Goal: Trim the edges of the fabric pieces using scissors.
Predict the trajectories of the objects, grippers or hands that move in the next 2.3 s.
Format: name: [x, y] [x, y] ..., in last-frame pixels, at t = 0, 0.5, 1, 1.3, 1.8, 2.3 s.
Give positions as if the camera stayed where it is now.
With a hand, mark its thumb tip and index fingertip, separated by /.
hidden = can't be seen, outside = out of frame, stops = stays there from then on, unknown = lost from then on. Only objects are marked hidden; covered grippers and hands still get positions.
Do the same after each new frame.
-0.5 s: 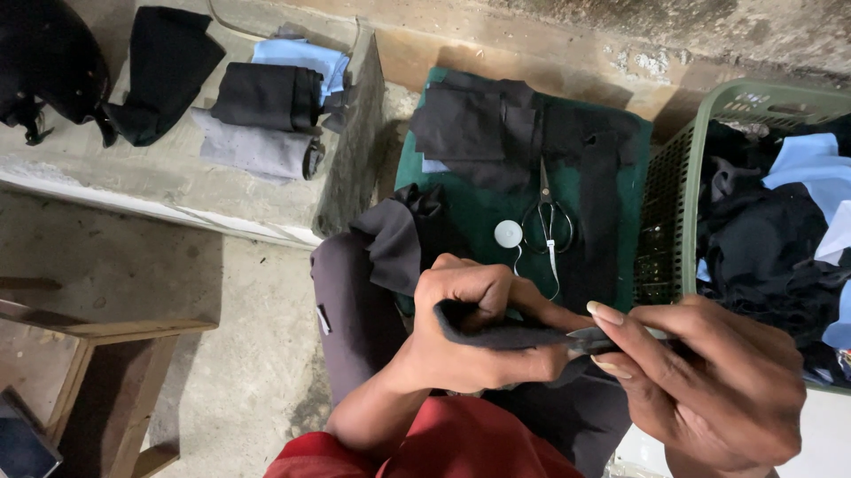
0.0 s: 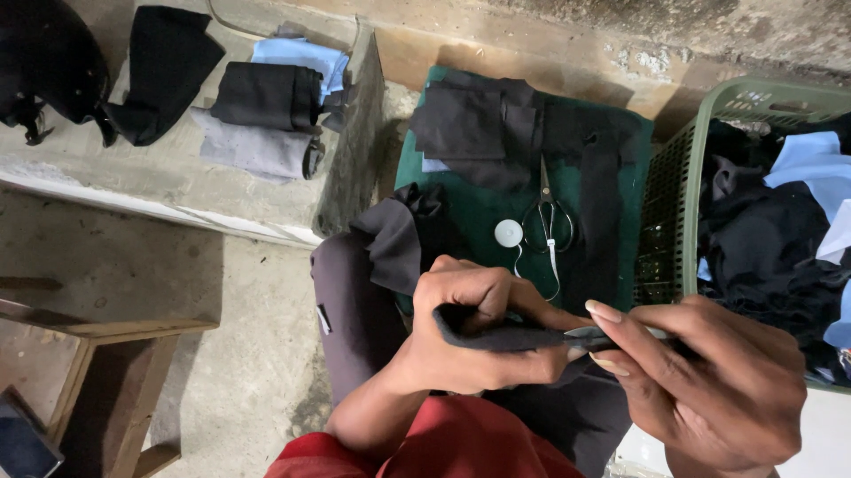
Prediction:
black fabric piece: [512, 340] [512, 340] [511, 336] [514, 324] [517, 311] [518, 311]
small metal thread snips: [622, 337] [619, 331] [626, 329] [657, 341] stops
left hand: [556, 344]/[468, 319] [569, 343]/[469, 325] [575, 339]/[469, 321] [586, 327]/[471, 316] [579, 322]/[475, 304] [574, 326]/[476, 297]
right hand: [608, 345]/[599, 305] [605, 339]/[596, 301] [632, 342]/[615, 292] [598, 324]/[608, 318] [593, 326]/[599, 322] [597, 329]/[605, 310]

